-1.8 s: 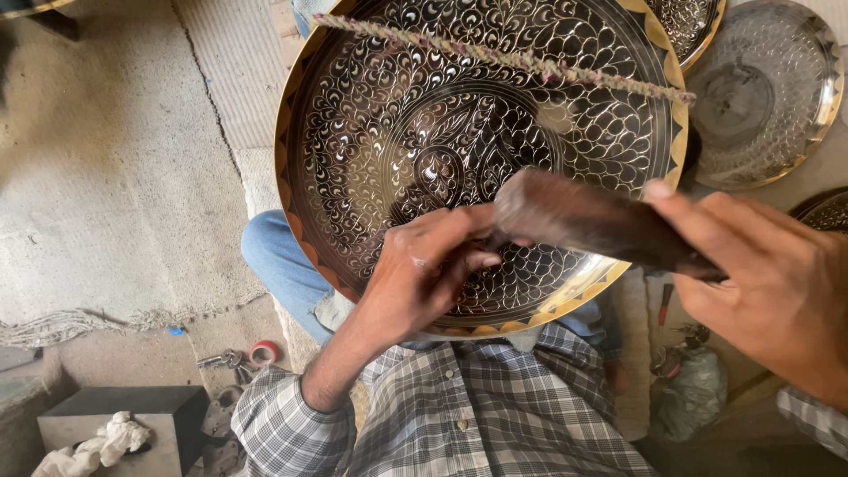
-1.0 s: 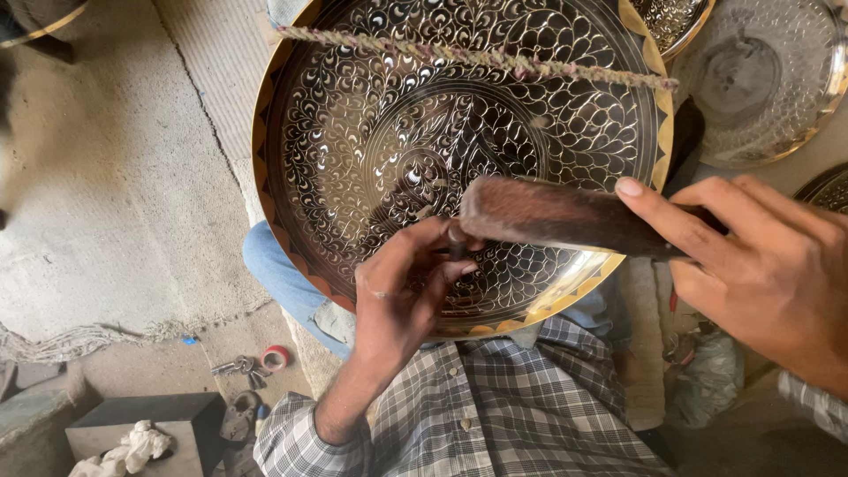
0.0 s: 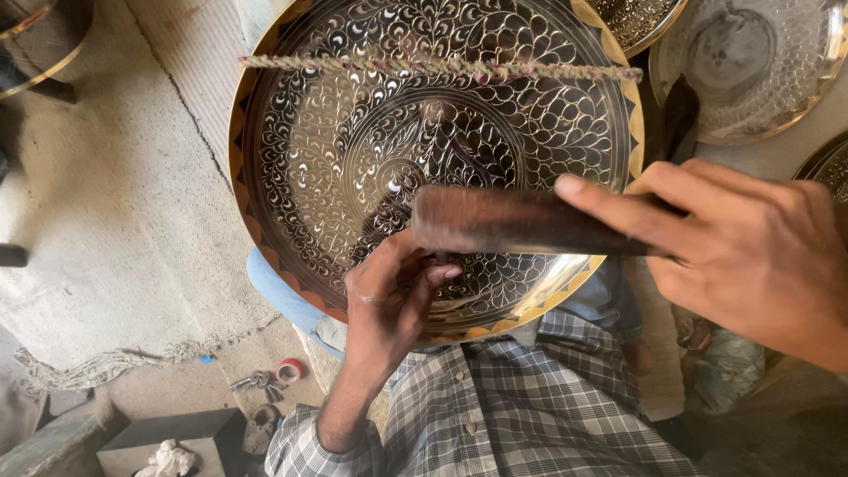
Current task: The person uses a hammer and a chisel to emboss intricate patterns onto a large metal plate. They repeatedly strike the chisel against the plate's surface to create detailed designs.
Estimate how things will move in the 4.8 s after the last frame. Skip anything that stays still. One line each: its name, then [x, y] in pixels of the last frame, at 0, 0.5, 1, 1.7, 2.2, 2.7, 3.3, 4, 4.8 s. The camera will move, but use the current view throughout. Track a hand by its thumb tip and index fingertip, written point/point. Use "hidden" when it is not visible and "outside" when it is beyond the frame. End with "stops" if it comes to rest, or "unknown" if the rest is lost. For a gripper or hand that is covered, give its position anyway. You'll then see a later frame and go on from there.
dark wooden mallet: [543, 221] [545, 191] [537, 213] [532, 226] [739, 251] [619, 220] [555, 216] [552, 233] [550, 243]
small metal chisel: [439, 258] [441, 251] [437, 252] [435, 258] [434, 262] [443, 266] [443, 262] [445, 267] [445, 276]
left hand: [444, 266]/[443, 230] [441, 267]/[445, 240] [441, 267]/[446, 243] [440, 263]/[423, 235] [439, 277]/[431, 238] [448, 290]/[442, 243] [447, 285]/[439, 239] [450, 286]/[444, 242] [453, 291]/[449, 243]
right hand: [652, 236]/[579, 196] [634, 244]/[596, 156] [629, 246]/[581, 174] [657, 242]/[576, 197] [604, 275]/[626, 241] [652, 299]/[670, 237] [631, 278]/[574, 188] [634, 273]/[580, 185] [619, 278]/[574, 196]

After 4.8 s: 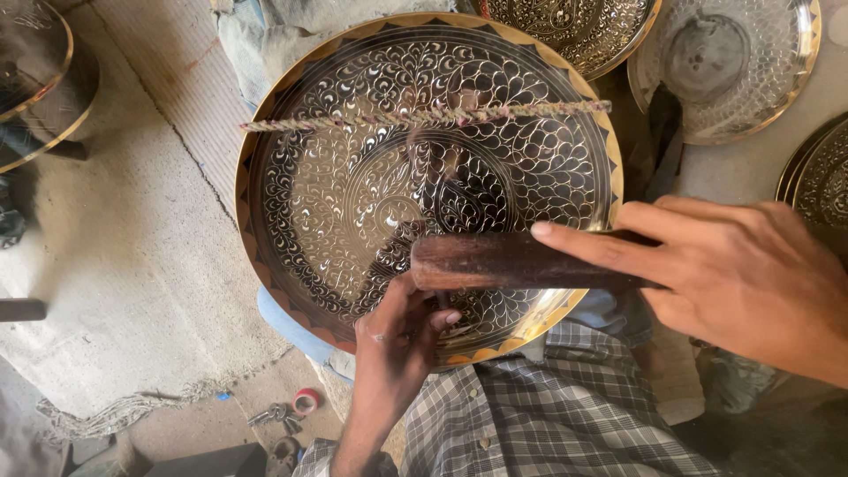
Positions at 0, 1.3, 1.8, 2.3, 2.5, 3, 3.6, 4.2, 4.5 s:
dark wooden mallet: [537, 260] [535, 246] [539, 249] [535, 257] [537, 258] [528, 252] [554, 230] [545, 220] [538, 252]
small metal chisel: [439, 299] [438, 286] [438, 287] [433, 296] [433, 296] [431, 294] [439, 287] [437, 281] [437, 288]
right hand: [608, 287]/[553, 214] [628, 281]/[566, 204] [622, 282]/[562, 214] [619, 283]/[566, 210] [607, 290]/[561, 217] [614, 275]/[560, 207] [631, 268]/[602, 185] [629, 283]/[560, 205] [635, 283]/[556, 217]

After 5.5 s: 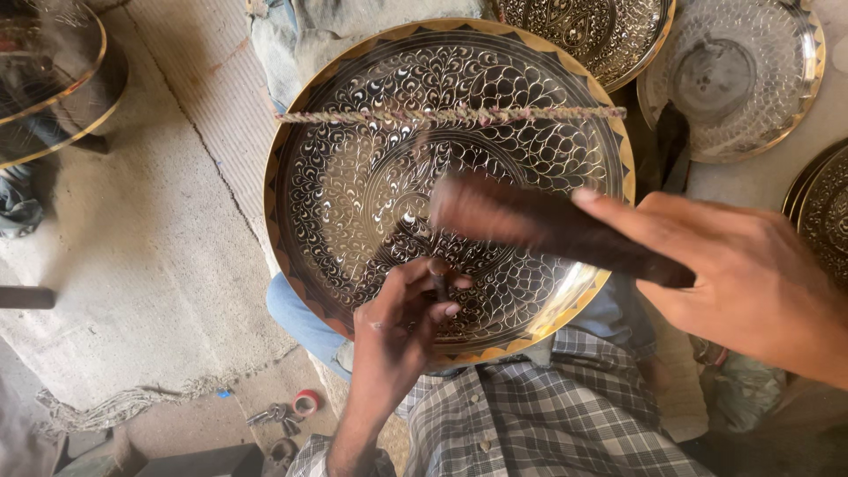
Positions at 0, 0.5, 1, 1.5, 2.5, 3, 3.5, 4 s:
dark wooden mallet: [556, 229] [554, 256] [676, 268] [767, 353] [582, 269] [634, 238] [590, 269] [671, 230]
small metal chisel: [440, 281] [422, 281] [489, 273] [516, 299] [511, 291] [513, 288] stops
left hand: [442, 301]/[446, 265] [436, 297]/[428, 259] [487, 296]/[497, 247] [500, 315]/[533, 274] [484, 300]/[522, 259] [486, 306]/[522, 270] [490, 304]/[527, 266] [482, 306]/[531, 274]
right hand: [623, 278]/[579, 195] [644, 280]/[584, 216] [589, 309]/[616, 277] [670, 337]/[753, 302] [634, 307]/[633, 246] [640, 307]/[672, 217] [643, 306]/[636, 242] [648, 313]/[688, 227]

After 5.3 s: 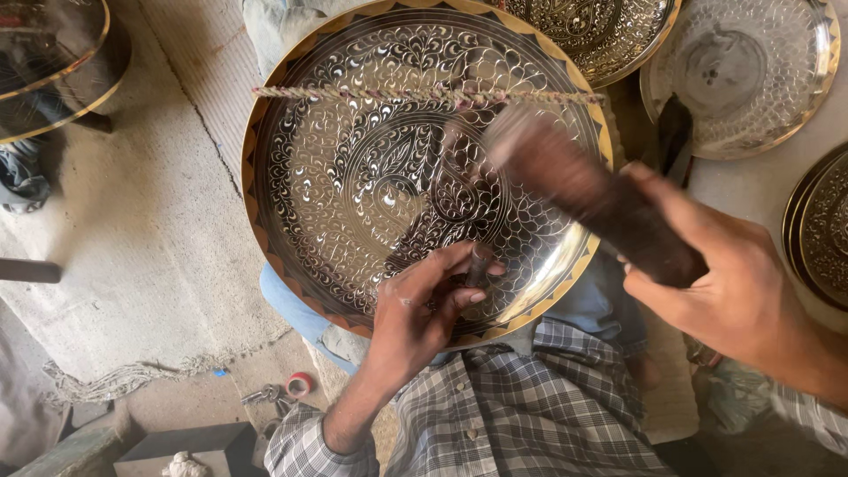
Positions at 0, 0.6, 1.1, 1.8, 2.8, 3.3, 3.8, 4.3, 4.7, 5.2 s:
dark wooden mallet: [594, 196] [568, 179] [548, 234] [587, 195] [714, 303] [633, 341] [712, 322] [639, 307] [631, 301] [687, 273]
small metal chisel: [477, 268] [465, 262] [469, 269] [480, 264] [521, 326] [527, 332] [529, 318] stops
left hand: [477, 291]/[478, 248] [468, 284]/[467, 247] [477, 288]/[469, 248] [482, 286]/[477, 247] [501, 334]/[548, 305] [501, 339]/[548, 318] [502, 330]/[556, 300] [507, 333]/[555, 303] [502, 330]/[546, 314] [494, 325]/[547, 306]
right hand: [619, 266]/[625, 174] [615, 271]/[583, 185] [627, 265]/[584, 184] [632, 271]/[591, 195] [630, 344]/[656, 319] [638, 361]/[674, 332] [646, 349]/[686, 316] [650, 348]/[672, 295] [656, 338]/[667, 289] [648, 336]/[673, 291]

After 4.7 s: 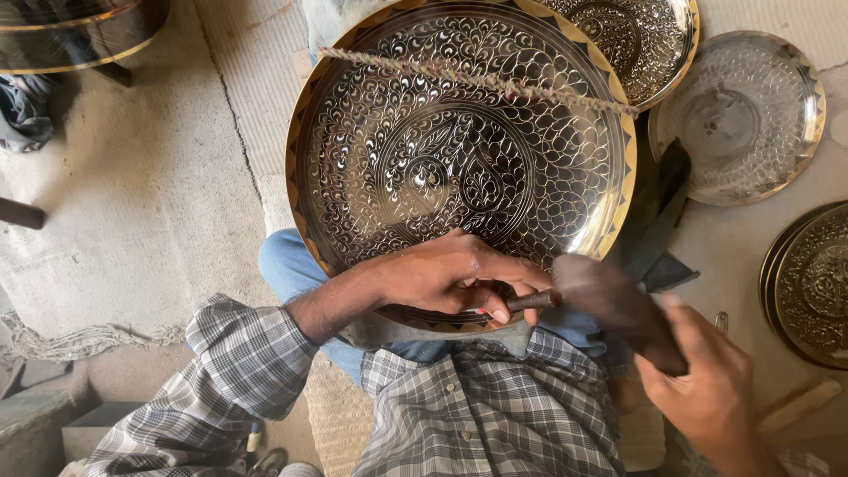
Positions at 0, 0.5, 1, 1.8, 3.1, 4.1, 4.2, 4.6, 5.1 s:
dark wooden mallet: [620, 311] [676, 290] [611, 310] [651, 266] [552, 226] [555, 242] [571, 217] [577, 217] [564, 223]
small metal chisel: [529, 302] [529, 302] [526, 306] [452, 249] [466, 251] [462, 261] [473, 251] [475, 251] [457, 242]
left hand: [500, 313]/[545, 300] [492, 308]/[546, 294] [464, 307]/[541, 293] [462, 273]/[452, 225] [469, 271]/[473, 236] [471, 271]/[479, 233] [473, 272]/[479, 235] [474, 272]/[480, 237] [467, 260]/[470, 228]
right hand: [638, 351]/[656, 302] [632, 347]/[661, 304] [635, 349]/[649, 300] [605, 313]/[642, 279] [632, 281]/[592, 196] [624, 270]/[601, 196] [624, 268]/[594, 195] [650, 269]/[595, 200] [626, 275]/[599, 210]

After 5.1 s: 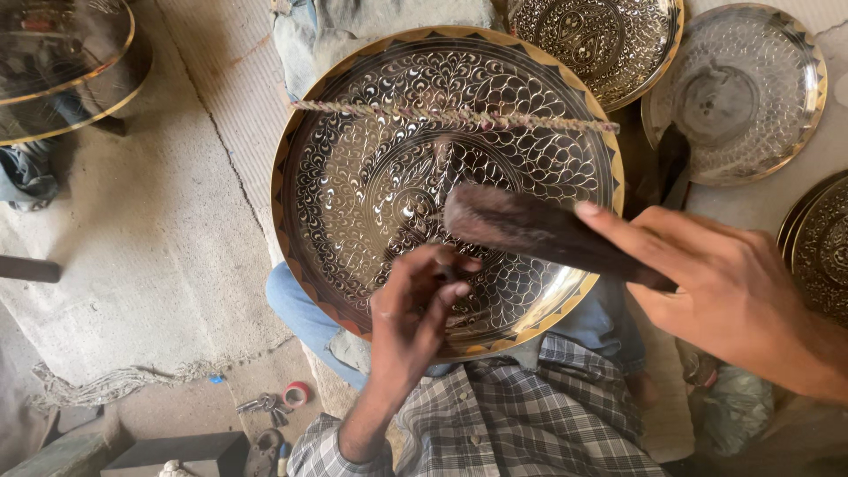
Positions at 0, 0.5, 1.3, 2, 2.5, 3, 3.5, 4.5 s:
dark wooden mallet: [556, 233] [801, 198] [551, 232] [543, 248] [571, 217] [561, 240] [563, 242] [536, 247]
small metal chisel: [448, 270] [468, 275] [456, 266] [449, 280] [466, 265] [464, 273] [453, 279] [470, 283]
left hand: [460, 286]/[459, 255] [470, 292]/[471, 256] [463, 281]/[458, 251] [465, 284]/[464, 247] [469, 284]/[468, 248] [471, 285]/[466, 248] [470, 295]/[448, 260] [477, 298]/[465, 264]
right hand: [626, 280]/[590, 219] [688, 253]/[698, 237] [614, 270]/[577, 202] [627, 265]/[588, 198] [641, 264]/[591, 201] [658, 262]/[592, 206] [665, 264]/[597, 209] [643, 260]/[553, 203]

